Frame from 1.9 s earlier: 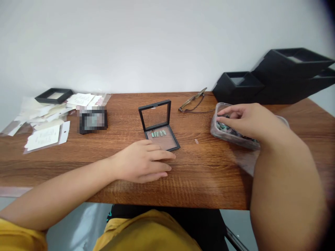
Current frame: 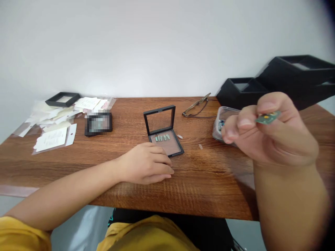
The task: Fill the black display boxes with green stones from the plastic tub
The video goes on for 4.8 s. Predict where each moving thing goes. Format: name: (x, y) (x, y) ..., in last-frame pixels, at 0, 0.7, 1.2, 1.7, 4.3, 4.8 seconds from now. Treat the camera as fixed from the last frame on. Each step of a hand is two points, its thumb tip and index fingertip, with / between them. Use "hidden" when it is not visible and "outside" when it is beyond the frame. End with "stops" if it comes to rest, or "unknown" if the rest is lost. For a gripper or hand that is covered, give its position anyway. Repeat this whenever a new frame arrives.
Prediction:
green stone with gold flecks: (268, 118) (268, 144) (199, 162) (169, 172) hidden (162, 149)
left hand: (171, 178)/(172, 173) (171, 177)/(172, 172) (170, 170)/(175, 163) (168, 170)/(172, 165) (163, 153)/(164, 149) (164, 151)/(166, 143)
right hand: (255, 120)/(262, 113) (270, 143)/(275, 138) (198, 158)/(192, 156) (169, 165)/(165, 165) (232, 128)/(234, 127) (232, 127)/(234, 126)

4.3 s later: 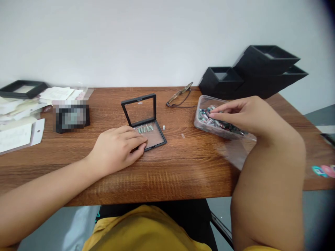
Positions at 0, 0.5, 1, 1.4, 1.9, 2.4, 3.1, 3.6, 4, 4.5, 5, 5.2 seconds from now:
plain green stone: hidden hidden hidden hidden hidden hidden hidden hidden (238, 93) (306, 113) (184, 128) (154, 135)
left hand: (145, 145)/(146, 141) (146, 143)/(148, 134) (147, 144)/(149, 137) (147, 144)/(149, 136) (147, 144)/(149, 136) (146, 144)/(150, 137) (147, 144)/(150, 134) (147, 144)/(149, 133) (147, 144)/(148, 136) (150, 164)/(154, 159) (156, 181)/(151, 175) (156, 184)/(152, 179)
right hand: (210, 116)/(212, 115) (210, 115)/(212, 115) (234, 103)/(234, 106) (217, 120)/(220, 120) (224, 105)/(221, 103) (262, 101)/(280, 96) (216, 119)/(217, 117) (213, 117)/(214, 118) (235, 92)/(239, 89) (287, 121)/(303, 119) (179, 130)/(181, 125) (158, 135)/(154, 136)

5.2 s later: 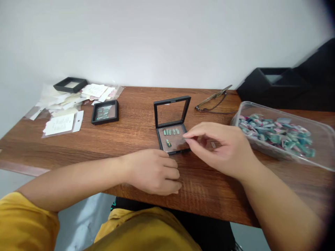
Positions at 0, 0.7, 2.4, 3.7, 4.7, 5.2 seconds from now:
plain green stone: (185, 139) (175, 143) stops
left hand: (181, 191)/(176, 184) (178, 191)/(179, 183) (176, 181)/(184, 178) stops
right hand: (190, 140)/(186, 140) (180, 147)/(176, 147) (268, 139)/(276, 132) (288, 121)/(279, 116) (283, 124)/(279, 119) (284, 118)/(281, 114)

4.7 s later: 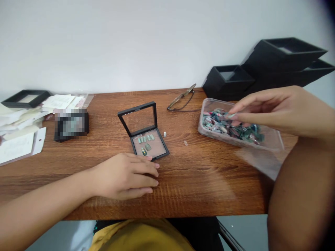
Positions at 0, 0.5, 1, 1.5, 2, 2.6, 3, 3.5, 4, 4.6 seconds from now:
glossy green oval stone: hidden hidden (235, 110) (233, 113) (242, 103) (242, 102) (193, 143) (135, 186) (144, 179) (142, 184)
left hand: (151, 191)/(159, 185) (151, 190)/(158, 186) (152, 190)/(158, 185) (151, 190)/(157, 186) (151, 189)/(158, 185) (150, 192)/(156, 188) (143, 195)/(153, 197) (140, 198)/(139, 175) (148, 189)/(143, 172) (141, 200)/(139, 178)
right hand: (233, 119)/(231, 114) (233, 113)/(232, 109) (231, 113)/(227, 109) (232, 115)/(231, 109) (237, 103)/(228, 88) (236, 103)/(237, 99) (188, 140)/(189, 141) (135, 180)/(133, 184) (136, 181)/(138, 178) (142, 195)/(135, 183)

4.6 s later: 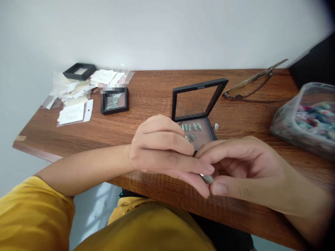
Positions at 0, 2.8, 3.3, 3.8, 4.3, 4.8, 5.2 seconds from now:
glossy green oval stone: (207, 178) hidden (279, 154) (201, 138) (202, 136) (204, 138) (204, 139)
left hand: (201, 197)/(199, 169) (195, 186)/(183, 181) (179, 164)/(165, 166) (166, 136)/(161, 139) (169, 147)/(166, 148) (171, 148)/(167, 148) (172, 148)/(168, 149)

